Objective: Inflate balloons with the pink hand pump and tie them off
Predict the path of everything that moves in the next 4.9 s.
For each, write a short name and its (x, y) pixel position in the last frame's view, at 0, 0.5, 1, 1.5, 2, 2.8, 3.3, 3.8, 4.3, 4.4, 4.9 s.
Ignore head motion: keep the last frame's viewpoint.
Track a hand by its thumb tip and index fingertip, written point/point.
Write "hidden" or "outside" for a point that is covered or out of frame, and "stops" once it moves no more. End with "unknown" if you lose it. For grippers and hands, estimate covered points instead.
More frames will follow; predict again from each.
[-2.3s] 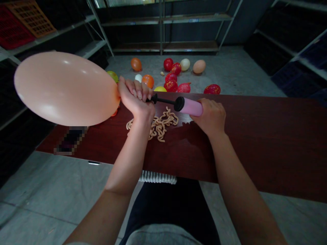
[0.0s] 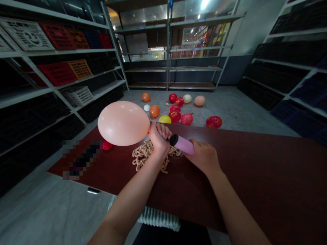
peach balloon: (124, 123) (112, 123) (105, 125) (119, 121) (109, 123) (111, 125) (115, 123) (102, 124) (101, 131) (105, 131) (112, 124)
pink hand pump: (183, 145) (186, 140) (193, 140) (182, 142) (187, 139) (191, 139) (182, 140) (197, 138) (196, 138) (192, 139) (182, 140)
left hand: (156, 118)/(160, 133) (145, 116)/(151, 130) (137, 116)/(143, 128) (151, 118)/(158, 132) (144, 117)/(150, 130) (145, 118)/(150, 131) (148, 119)/(156, 133) (138, 117)/(147, 131) (138, 118)/(142, 130) (141, 118)/(146, 130) (150, 119)/(156, 133)
right hand: (187, 150)/(189, 145) (193, 142)/(196, 137) (200, 141)/(205, 136) (186, 146)/(191, 142) (194, 142)/(197, 136) (199, 141)/(201, 135) (189, 143)/(190, 137) (208, 138)/(208, 132) (206, 139)/(205, 134) (202, 140)/(201, 135) (190, 143)/(189, 137)

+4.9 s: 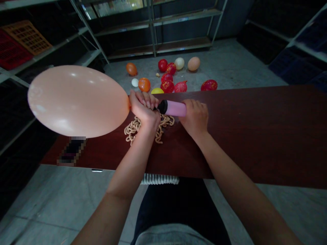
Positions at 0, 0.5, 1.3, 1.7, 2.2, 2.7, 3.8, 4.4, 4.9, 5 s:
peach balloon: (78, 101) (79, 106) (74, 102) (79, 102) (77, 107) (74, 109) (72, 102) (74, 107) (74, 96) (80, 98)
pink hand pump: (174, 108) (185, 104) (175, 109) (174, 108) (188, 104) (189, 103) (181, 106) (186, 104) (175, 109) (174, 109)
left hand: (130, 88)/(142, 105) (123, 88)/(135, 103) (125, 89)/(137, 104) (131, 88)/(141, 106) (121, 88)/(134, 104) (120, 90)/(131, 104) (125, 87)/(138, 104) (119, 87)/(132, 103) (132, 88)/(143, 104) (132, 89)/(143, 103)
right hand: (183, 111)/(182, 104) (197, 105)/(198, 98) (185, 112)/(185, 106) (183, 110)/(183, 106) (199, 105)/(199, 98) (197, 104)/(199, 98) (191, 107)/(191, 101) (194, 104)/(196, 99) (181, 113)/(182, 107) (181, 112)/(182, 106)

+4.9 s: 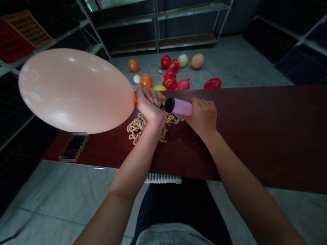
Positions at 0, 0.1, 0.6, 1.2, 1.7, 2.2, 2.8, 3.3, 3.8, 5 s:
peach balloon: (77, 91) (83, 93) (73, 92) (74, 103) (78, 94) (76, 98) (76, 102) (82, 94) (82, 95) (75, 95)
pink hand pump: (181, 107) (180, 107) (183, 104) (190, 104) (180, 107) (186, 104) (188, 105) (180, 108) stops
left hand: (137, 84)/(149, 101) (137, 84)/(148, 100) (134, 84)/(147, 100) (130, 84)/(140, 101) (136, 83)/(148, 101) (131, 83)/(145, 100) (128, 85)/(139, 100) (137, 83)/(148, 100) (134, 84)/(147, 101) (133, 85)/(145, 100)
right hand: (186, 111)/(188, 105) (186, 111)/(188, 105) (192, 107)/(192, 101) (197, 106)/(198, 100) (187, 110)/(188, 105) (194, 106)/(196, 99) (194, 108)/(196, 101) (185, 112)/(188, 107) (187, 110)/(189, 105) (187, 109)/(189, 104)

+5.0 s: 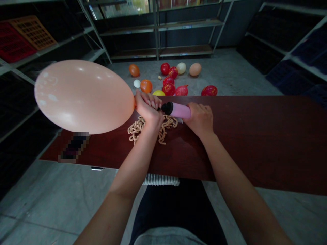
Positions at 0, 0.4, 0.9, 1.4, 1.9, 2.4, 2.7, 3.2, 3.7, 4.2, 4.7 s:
peach balloon: (84, 97) (80, 101) (88, 106) (98, 99) (95, 102) (87, 101) (105, 77) (143, 83) (126, 87) (156, 85) (145, 77)
pink hand pump: (179, 110) (188, 108) (188, 108) (181, 112) (184, 110) (185, 111) (178, 112) (183, 155) (199, 190) (200, 186) (197, 196)
left hand: (137, 89)/(147, 103) (132, 89)/(140, 103) (130, 90)/(139, 103) (141, 90)/(154, 106) (137, 91)/(146, 104) (130, 86)/(138, 100) (149, 83)/(151, 94) (169, 92)/(161, 101) (158, 91)/(146, 98) (186, 101)/(169, 112) (177, 101)/(164, 108)
right hand: (186, 113)/(187, 109) (194, 111)/(196, 104) (194, 111)/(197, 104) (185, 117)/(187, 111) (192, 113)/(193, 107) (191, 115)/(193, 107) (180, 120)/(186, 112) (176, 164)/(179, 139) (215, 208)/(196, 212) (214, 194)/(199, 212) (209, 212)/(190, 212)

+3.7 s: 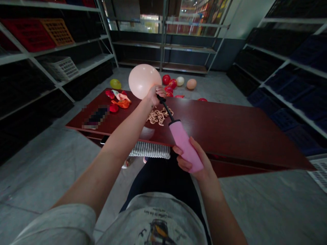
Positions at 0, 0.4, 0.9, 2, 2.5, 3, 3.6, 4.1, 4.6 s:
peach balloon: (145, 81) (164, 80) (159, 76) (114, 75) (100, 81) (107, 92) (124, 95) (85, 81) (116, 86)
pink hand pump: (183, 143) (183, 135) (181, 144) (180, 115) (183, 119) (186, 121) (183, 121) (179, 120) (182, 118)
left hand: (163, 87)/(155, 89) (180, 92)/(170, 97) (175, 93)/(167, 95) (157, 86)/(156, 96) (142, 89)/(139, 95) (150, 90)/(152, 101) (160, 98)/(160, 107) (132, 85)/(132, 95) (158, 91)/(163, 104)
right hand: (189, 139)/(179, 146) (188, 129)/(181, 136) (186, 139)/(176, 145) (180, 123)/(184, 116) (188, 124)/(190, 117) (187, 125)/(190, 119) (186, 125)/(189, 119) (182, 123)/(185, 117) (181, 122)/(186, 116)

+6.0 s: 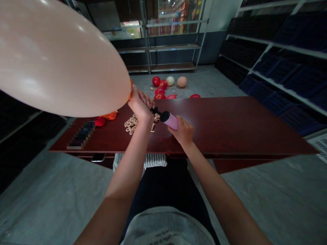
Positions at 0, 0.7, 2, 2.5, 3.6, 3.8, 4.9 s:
peach balloon: (59, 60) (57, 92) (66, 104) (43, 84) (29, 83) (35, 94) (76, 109)
pink hand pump: (171, 120) (163, 124) (163, 124) (167, 122) (160, 124) (165, 122) (160, 125)
left hand: (134, 85)/(141, 101) (121, 96)/(124, 109) (122, 99)/(125, 110) (107, 85)/(115, 100) (104, 93)/(106, 104) (104, 88)/(109, 101) (118, 104)/(119, 114)
right hand: (170, 125)/(174, 117) (167, 128)/(169, 120) (167, 127)/(169, 120) (168, 126)/(172, 119) (166, 128)/(168, 121) (168, 126)/(171, 119) (167, 129)/(167, 121)

